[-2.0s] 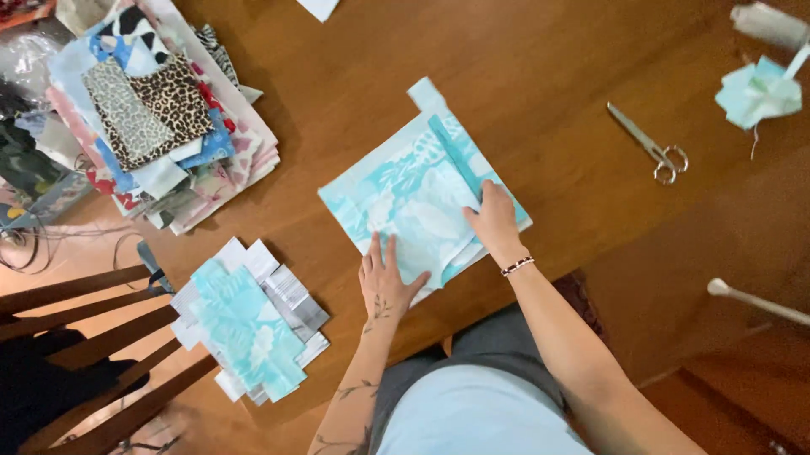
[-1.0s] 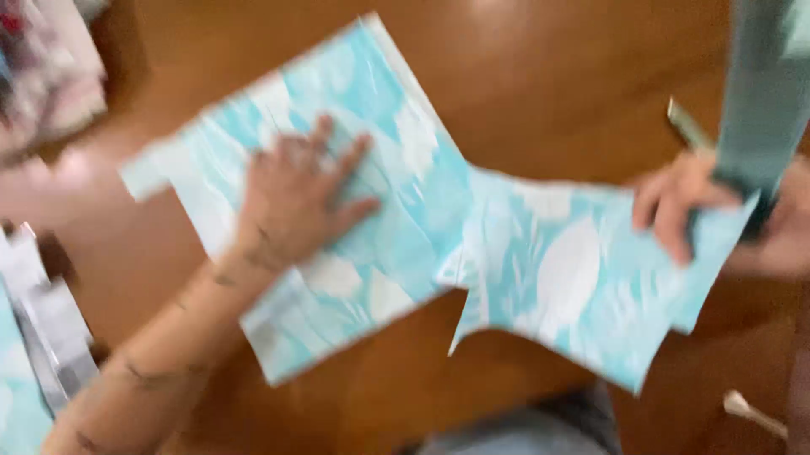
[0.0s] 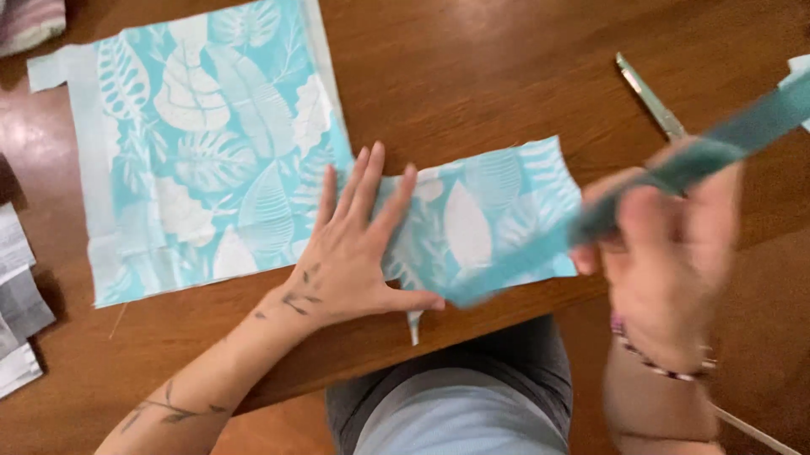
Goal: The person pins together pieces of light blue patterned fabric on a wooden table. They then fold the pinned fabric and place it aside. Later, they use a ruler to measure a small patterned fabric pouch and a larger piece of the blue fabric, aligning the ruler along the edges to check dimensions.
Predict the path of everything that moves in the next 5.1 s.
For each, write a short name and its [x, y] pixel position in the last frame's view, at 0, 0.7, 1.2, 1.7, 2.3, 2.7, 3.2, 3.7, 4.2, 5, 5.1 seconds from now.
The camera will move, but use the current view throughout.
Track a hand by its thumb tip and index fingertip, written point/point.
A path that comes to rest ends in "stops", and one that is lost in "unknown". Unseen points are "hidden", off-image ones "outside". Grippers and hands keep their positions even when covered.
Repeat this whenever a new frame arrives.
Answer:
translucent blue ruler: [639, 196] [506, 218] [480, 199] [480, 198] [503, 212] [493, 217] [481, 221] [541, 264] [534, 257] [531, 250] [529, 251]
left hand: [441, 301]/[415, 166] [379, 259]/[387, 233] [369, 229]/[376, 217] [363, 226]/[377, 222] [323, 209]/[338, 197] [322, 322]/[324, 296] [407, 295]/[409, 265] [470, 281]/[478, 228] [486, 292]/[511, 222] [488, 291]/[509, 214] [487, 292]/[508, 214]
right hand: [642, 193]/[661, 172] [590, 195]/[617, 161] [579, 181]/[638, 158] [578, 190]/[621, 163] [611, 178]/[630, 168] [595, 196]/[605, 191] [553, 227]/[542, 199] [564, 368]/[579, 306] [537, 338]/[555, 292] [533, 329]/[552, 286] [534, 329]/[551, 286]

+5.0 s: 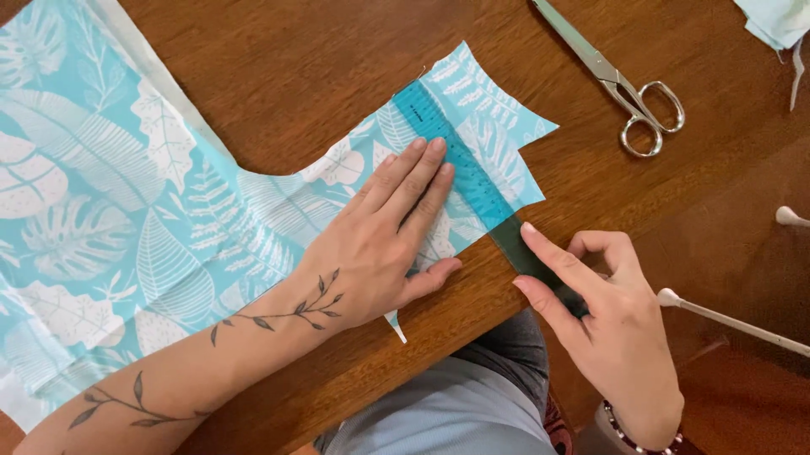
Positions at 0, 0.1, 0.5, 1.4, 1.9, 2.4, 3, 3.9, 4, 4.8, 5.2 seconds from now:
translucent blue ruler: [491, 206] [490, 208] [533, 168] [516, 53] [521, 97] stops
irregularly cut blue leaf-print fabric: [221, 221] [221, 221] [221, 221] [221, 221] [213, 210] [207, 204] [232, 192] [221, 257] [229, 262] [99, 335] [86, 358]
pale blue rectangular fabric with tab: [18, 404] [18, 404] [18, 404] [18, 404] [18, 404] [18, 404] [18, 404] outside [136, 123] stops
left hand: [463, 263]/[452, 170] [462, 264]/[451, 170] [456, 263]/[454, 182] [80, 431]/[38, 383] [71, 421]/[7, 379] [65, 395]/outside [34, 400]/outside [209, 411]/[123, 347] [205, 400]/[124, 345] outside outside
right hand: [525, 283]/[529, 230] [526, 283]/[528, 231] [542, 250]/[566, 205] [577, 123]/[576, 92] [395, 278]/[380, 223] [390, 304]/[368, 225] [477, 220]/[422, 218] [453, 267]/[443, 262] [457, 289]/[448, 272] [515, 236]/[519, 225] [505, 199]/[532, 176]

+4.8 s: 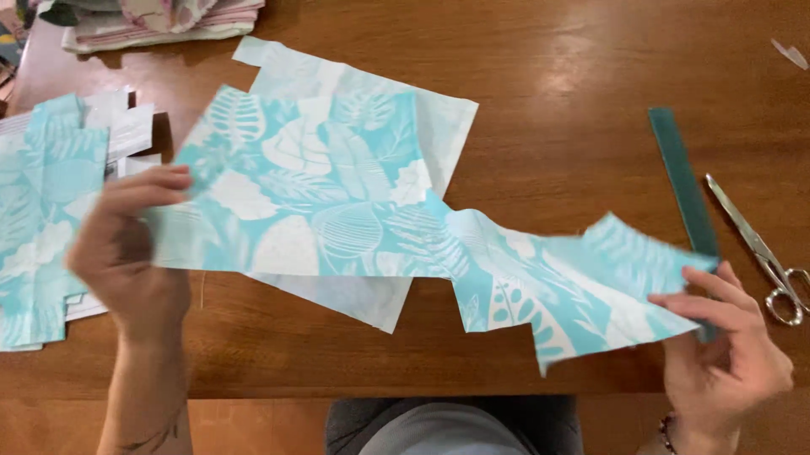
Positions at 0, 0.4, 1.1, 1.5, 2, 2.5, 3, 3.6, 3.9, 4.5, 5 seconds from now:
translucent blue ruler: [686, 209] [686, 209] [686, 209] [686, 209] [686, 209] [701, 219] [720, 224] [569, 236] [547, 256] [534, 261] [539, 254]
irregularly cut blue leaf-print fabric: [392, 221] [355, 235] [413, 204] [420, 188] [416, 183] [402, 186] [409, 199] [437, 206] stops
pale blue rectangular fabric with tab: [380, 126] [380, 126] [380, 126] [380, 126] [380, 126] [439, 127] [405, 279] stops
left hand: [187, 202]/[175, 199] [117, 38]/[121, 12] [347, 63]/[332, 15] [538, 283]/[566, 245] [474, 289]/[495, 206] [414, 308]/[404, 220] [413, 304]/[405, 221] [540, 292]/[519, 261] [579, 284]/[526, 202] [573, 295]/[514, 209] [593, 303]/[517, 205]
right hand: [677, 310]/[675, 309] [663, 289]/[694, 282] [617, 294]/[640, 284] [540, 305]/[558, 259] [570, 336]/[594, 280] [729, 311]/[758, 290] [755, 309]/[786, 288] [641, 344]/[638, 302] [615, 331]/[607, 291] [632, 339]/[615, 321] [616, 306]/[605, 290]

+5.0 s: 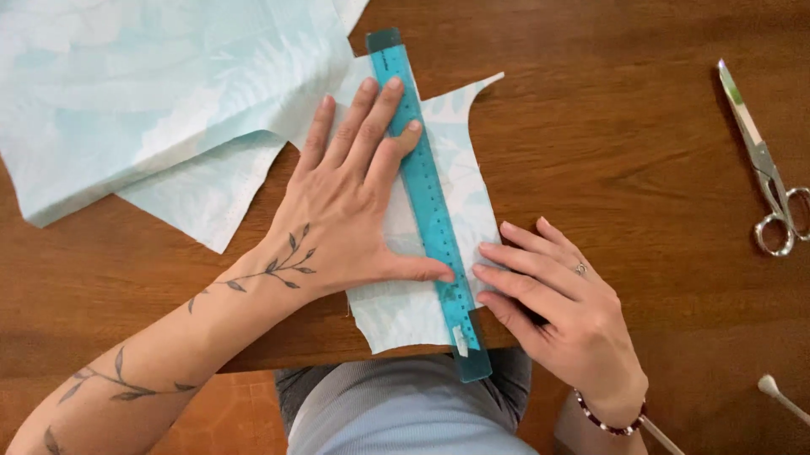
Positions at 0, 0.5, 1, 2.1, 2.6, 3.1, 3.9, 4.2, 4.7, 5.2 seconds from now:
left hand: [457, 282]/[417, 127] [462, 286]/[418, 126] [457, 289]/[417, 128] [463, 283]/[419, 122] [463, 283]/[418, 123] [466, 284]/[420, 122] [463, 284]/[419, 128] [464, 283]/[420, 126] [463, 288]/[424, 144] [462, 283]/[423, 146]
right hand: [481, 294]/[476, 273] [487, 280]/[486, 262] [484, 281]/[488, 261] [488, 279]/[488, 259] [486, 278]/[487, 259] [492, 277]/[492, 263] [496, 275]/[495, 260] [496, 274]/[496, 259] stops

